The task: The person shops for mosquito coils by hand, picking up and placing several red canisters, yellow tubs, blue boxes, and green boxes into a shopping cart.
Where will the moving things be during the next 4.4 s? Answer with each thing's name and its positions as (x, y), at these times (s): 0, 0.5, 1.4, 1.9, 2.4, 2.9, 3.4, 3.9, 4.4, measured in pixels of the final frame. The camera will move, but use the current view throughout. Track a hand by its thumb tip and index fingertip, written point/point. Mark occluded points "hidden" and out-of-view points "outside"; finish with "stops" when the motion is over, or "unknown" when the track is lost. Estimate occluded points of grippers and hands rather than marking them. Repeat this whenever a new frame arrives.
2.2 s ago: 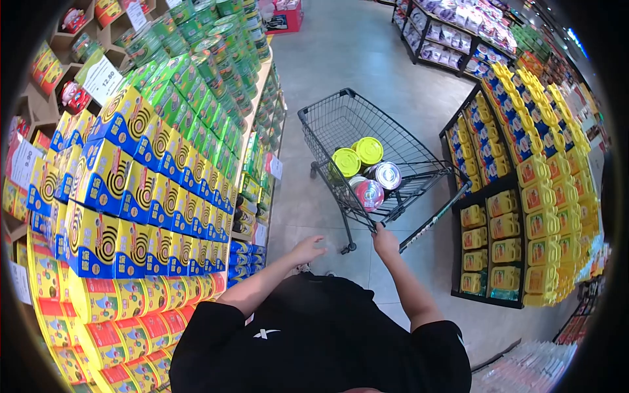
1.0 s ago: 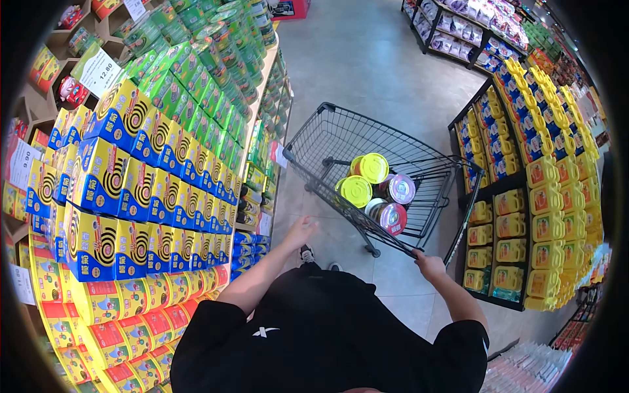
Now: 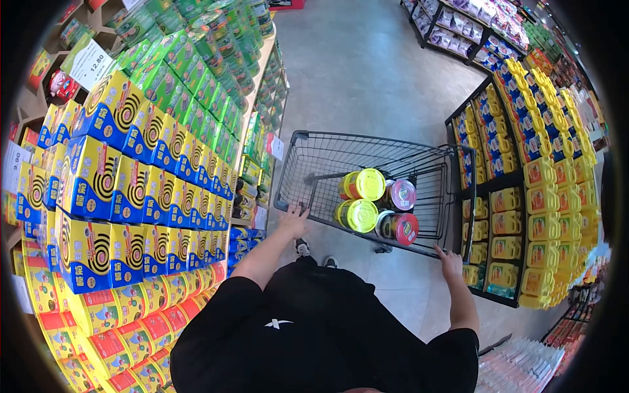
black wire shopping cart: (371, 194) (369, 191) (356, 182) (356, 174) stops
blue and yellow mosquito coil box: (85, 254) (85, 254) (85, 254) (85, 254) (82, 249) (90, 262) (107, 259) (237, 255) (270, 228)
left hand: (310, 229)/(307, 209) (304, 236)/(302, 213) (90, 292)/(65, 305) (109, 299)/(88, 305) (109, 286)/(87, 296) (127, 307)/(103, 315) (157, 328)/(130, 325) (227, 270)/(219, 252) (258, 233)/(244, 217)
right hand: (447, 258)/(436, 247) (446, 252)/(436, 240) (435, 238)/(432, 217) (214, 228)/(208, 197) (111, 242)/(104, 221) (106, 242)/(107, 234) (110, 246)/(114, 229) (264, 264)/(261, 233) (281, 236)/(287, 222)

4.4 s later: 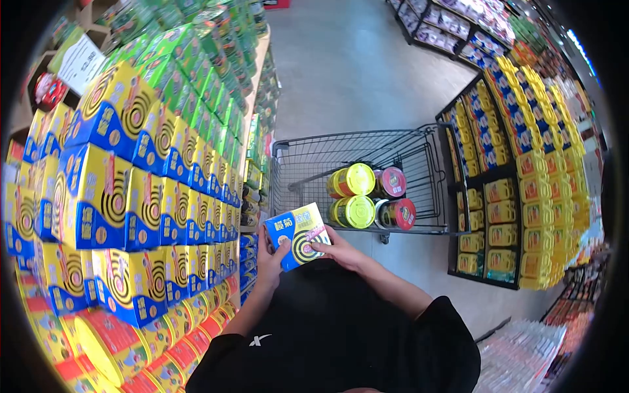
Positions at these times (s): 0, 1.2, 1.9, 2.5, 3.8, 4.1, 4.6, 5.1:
blue and yellow mosquito coil box: (298, 236) (308, 164) (314, 167) hidden hidden (313, 171) (313, 171) hidden
blue and yellow mosquito coil box: (93, 196) (93, 196) (93, 196) (93, 196) (216, 182) (272, 212) (296, 199) (312, 165)
left hand: (288, 242)/(267, 226) (270, 244)/(263, 246) (278, 240)/(277, 239) (146, 260)/(95, 276) (202, 253)/(218, 227) (253, 227)/(261, 213) (279, 213)/(275, 206) (253, 234)/(250, 234)
right hand: (314, 244)/(312, 228) (313, 174)/(321, 174) (316, 181)/(322, 178) (184, 159)/(174, 135) (250, 146)/(232, 127) (295, 201)/(290, 175) (312, 201)/(309, 195) (318, 169)/(320, 170)

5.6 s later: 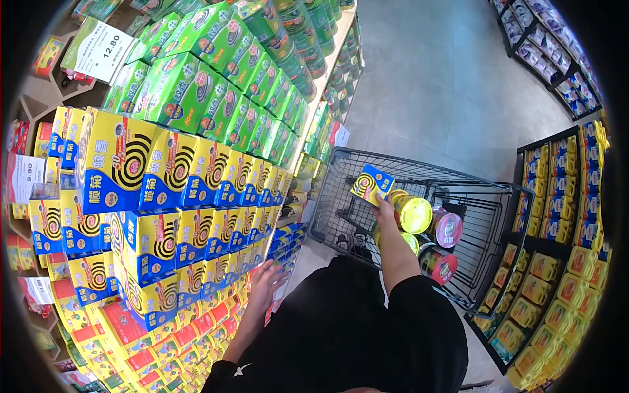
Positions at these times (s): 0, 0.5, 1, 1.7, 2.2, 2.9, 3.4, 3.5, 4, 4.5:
blue and yellow mosquito coil box: (372, 185) (375, 188) (367, 197) stops
blue and yellow mosquito coil box: (118, 162) (118, 162) (105, 157) (287, 221) (322, 260) (364, 215) (376, 190) (377, 190) (385, 192) (389, 188)
left hand: (270, 267)/(271, 261) (269, 263)/(267, 251) (98, 219)/(82, 203) (234, 310)/(193, 268) (303, 266)/(309, 255) (302, 255)/(293, 234) (278, 264)/(272, 250) (278, 267)/(272, 253) (287, 264)/(286, 254) (286, 263)/(288, 254)
right hand: (377, 193)/(383, 189) (374, 197)/(378, 198) (126, 129)/(149, 99) (319, 226)/(306, 177) (338, 259)/(356, 233) (377, 228)/(374, 220) (385, 196)/(384, 194) (386, 196)/(385, 194) (385, 203)/(390, 204) (388, 199)/(386, 199)

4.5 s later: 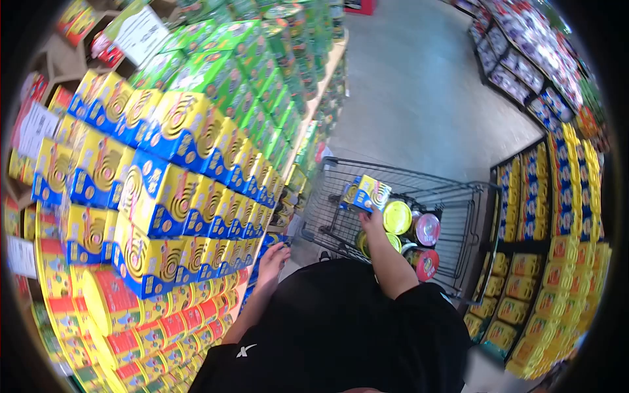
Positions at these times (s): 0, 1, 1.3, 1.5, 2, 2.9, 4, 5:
black wire shopping cart: (398, 224) (398, 224) (398, 224) (398, 224) (402, 228) (405, 196) (426, 125) (414, 103)
blue and yellow mosquito coil box: (371, 195) (380, 34) stops
left hand: (283, 250)/(283, 244) (255, 257)/(242, 243) (296, 252)/(288, 238) (310, 254)/(306, 233) (311, 260)/(311, 237) (317, 236)/(322, 209) (350, 161)/(345, 140) (347, 131)/(348, 115)
right hand: (371, 204)/(368, 205) (305, 225)/(303, 222) (364, 257)/(368, 252) (381, 284)/(387, 280) (425, 282)/(421, 285) (436, 249)/(429, 253) (450, 175)/(445, 182) (450, 154)/(444, 163)

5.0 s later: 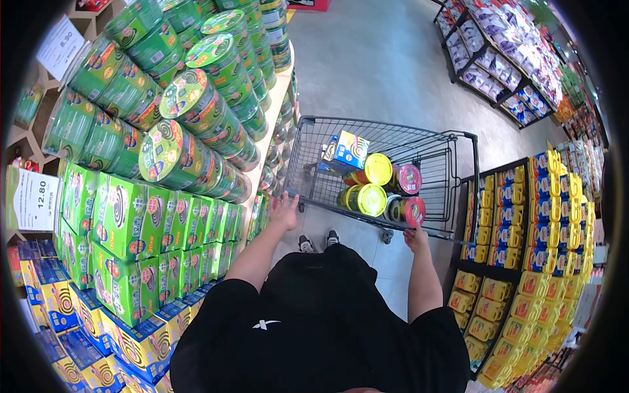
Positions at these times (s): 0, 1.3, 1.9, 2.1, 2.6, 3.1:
black wire shopping cart: (378, 177) (368, 207) stops
green mosquito coil box: (123, 216) (123, 216) (119, 217) (121, 216) (134, 220) (149, 215)
left hand: (297, 219)/(296, 195) (180, 268)/(143, 268) (181, 260)/(142, 265) (181, 263)/(143, 267) (190, 278)/(155, 280) (191, 275)/(170, 267)
right hand: (418, 220)/(410, 227) (142, 206)/(133, 163) (131, 201)/(132, 174) (132, 202)/(134, 173) (150, 205)/(151, 183) (160, 188)/(164, 180)

